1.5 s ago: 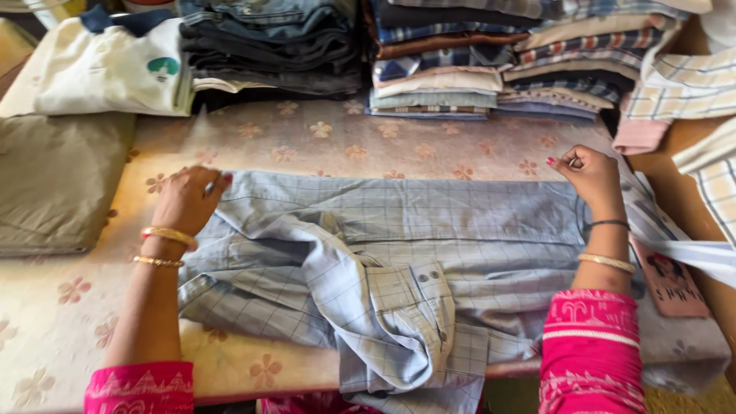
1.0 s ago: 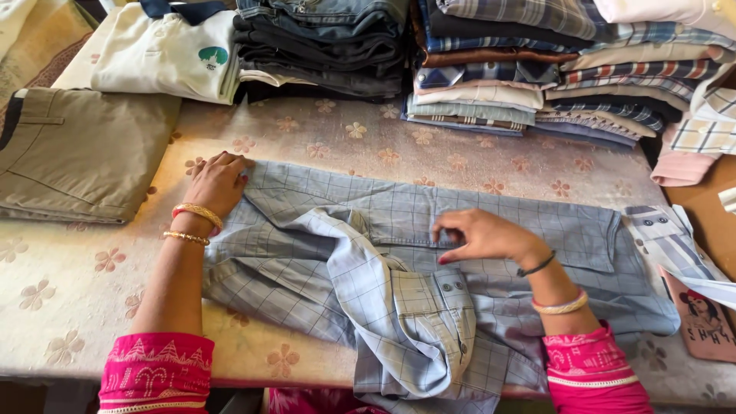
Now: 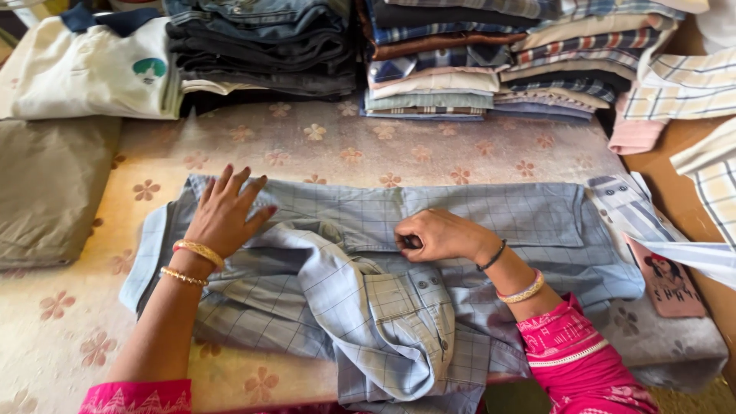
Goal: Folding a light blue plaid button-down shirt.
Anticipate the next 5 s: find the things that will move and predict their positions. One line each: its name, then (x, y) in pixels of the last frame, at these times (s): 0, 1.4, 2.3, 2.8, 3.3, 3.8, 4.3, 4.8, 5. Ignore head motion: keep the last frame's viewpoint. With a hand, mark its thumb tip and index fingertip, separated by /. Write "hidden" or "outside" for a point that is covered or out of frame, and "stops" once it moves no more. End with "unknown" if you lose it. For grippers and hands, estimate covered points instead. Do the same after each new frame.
light blue plaid button-down shirt: (385, 259) (387, 260) (392, 248) (393, 234) (391, 233) (390, 234) (398, 236) (384, 248) (388, 246)
left hand: (274, 208)/(262, 179) (204, 177)/(192, 172) (193, 163)/(184, 161) (209, 165)/(194, 157) (343, 201)/(332, 164) (289, 181)/(253, 148) (286, 176)/(243, 146) (279, 181)/(239, 150) (264, 173)/(244, 156)
right hand: (406, 255)/(409, 247) (542, 197)/(555, 191) (558, 169)/(568, 165) (552, 167)/(557, 156) (394, 188)/(392, 158) (485, 182)/(505, 153) (543, 177)/(572, 157) (432, 365)/(399, 304) (409, 347)/(394, 274)

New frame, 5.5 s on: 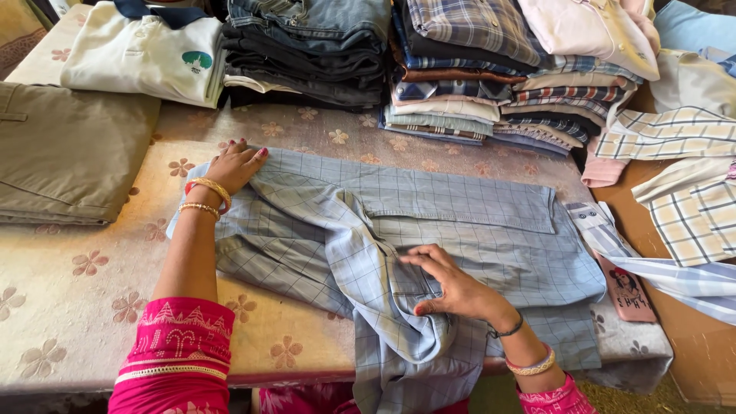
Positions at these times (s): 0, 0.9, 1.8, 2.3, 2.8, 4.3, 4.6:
left hand: (263, 155)/(260, 150) (262, 154)/(261, 151) (258, 153)/(248, 151) (255, 157)/(246, 153) (243, 151)/(239, 148) (275, 160)/(269, 153) (273, 150)/(271, 148)
right hand: (413, 316)/(401, 261) (592, 179)/(624, 164) (546, 200)/(563, 190) (519, 192)/(524, 182) (381, 244)/(392, 221) (536, 192)/(548, 184) (537, 193)/(545, 191)

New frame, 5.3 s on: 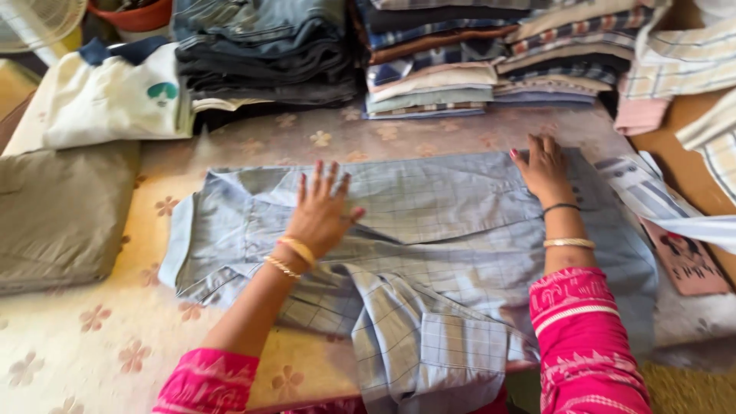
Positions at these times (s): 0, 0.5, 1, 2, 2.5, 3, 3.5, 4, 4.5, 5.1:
left hand: (359, 205)/(343, 171) (296, 189)/(258, 160) (264, 185)/(225, 159) (267, 183)/(229, 158) (363, 237)/(347, 191) (290, 192)/(268, 161) (275, 184)/(240, 158) (279, 185)/(246, 158) (326, 283)/(325, 240) (369, 323)/(416, 310)
right hand: (514, 153)/(530, 134) (529, 156)/(558, 138) (533, 153)/(568, 137) (528, 153)/(563, 137) (528, 155)/(560, 139) (527, 155)/(560, 140) (530, 141)/(548, 116) (530, 288)/(522, 248) (559, 297)/(561, 260) (482, 359)/(459, 302)

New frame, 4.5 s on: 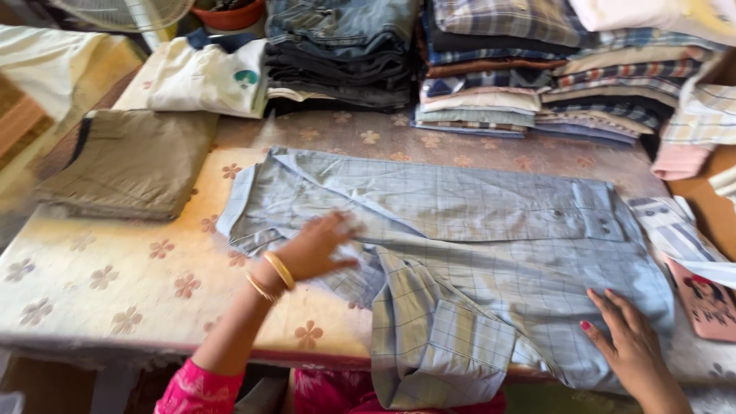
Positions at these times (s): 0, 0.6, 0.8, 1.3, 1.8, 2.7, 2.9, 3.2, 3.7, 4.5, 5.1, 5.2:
light blue plaid button-down shirt: (437, 244) (434, 247) (437, 247) (442, 251) (441, 253) (436, 251) (432, 250) (428, 249) (438, 233) (420, 229) stops
left hand: (360, 265)/(365, 227) (393, 309)/(440, 304) (383, 311)/(429, 308) (275, 384)/(327, 359) (293, 360)/(329, 351) (291, 371)/(319, 378) (301, 356)/(332, 361) (226, 289)/(258, 282) (297, 174)/(312, 162) (350, 335)/(334, 332) (315, 173)/(316, 169) (301, 214)/(297, 194)
right hand: (586, 327)/(594, 291) (496, 373)/(482, 313) (516, 375)/(494, 304) (561, 376)/(546, 316) (661, 361)/(653, 344) (672, 344)/(670, 333) (628, 399)/(630, 339) (620, 384)/(615, 363) (622, 249)/(612, 244) (602, 274)/(600, 245) (595, 276)/(594, 238) (602, 274)/(600, 241)

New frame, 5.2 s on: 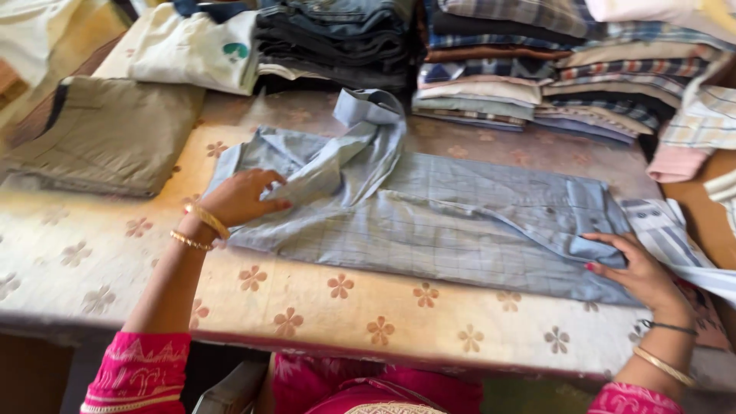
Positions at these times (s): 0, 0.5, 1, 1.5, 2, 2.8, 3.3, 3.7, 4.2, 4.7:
left hand: (289, 203)/(285, 182) (251, 194)/(239, 188) (257, 200)/(244, 198) (264, 208)/(244, 212) (325, 232)/(319, 199) (305, 238)/(317, 200) (298, 197)/(288, 173) (297, 196)/(287, 181) (285, 199)/(289, 189) (282, 199)/(284, 190)
right hand: (589, 271)/(589, 238) (609, 238)/(610, 240) (618, 241)/(628, 248) (619, 255)/(632, 251) (580, 250)/(587, 239) (572, 256)/(595, 230) (408, 167)/(407, 131) (396, 101)/(397, 101) (731, 98)/(692, 71) (636, 84)/(660, 69)

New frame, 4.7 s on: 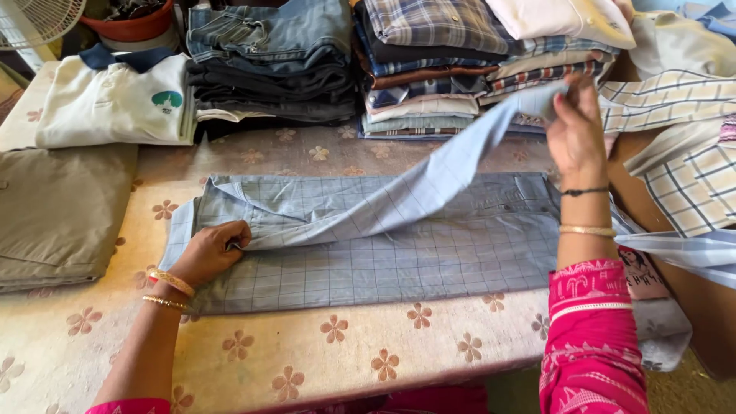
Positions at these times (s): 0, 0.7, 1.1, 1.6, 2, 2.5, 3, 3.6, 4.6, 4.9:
left hand: (240, 251)/(241, 242) (238, 250)/(240, 241) (233, 256)/(233, 250) (233, 256)/(232, 249) (228, 244)/(234, 233) (222, 237)/(230, 228) (301, 269)/(304, 254) (278, 251)/(283, 226) (279, 263)/(271, 264) (279, 261)/(272, 260)
right hand: (556, 97)/(572, 83) (576, 203)/(577, 194) (569, 203)/(564, 197) (533, 215)/(541, 194) (519, 252)/(513, 227) (521, 250)/(521, 232) (528, 247)/(529, 233) (536, 243)/(525, 225) (479, 208)/(475, 195) (378, 221)/(372, 198)

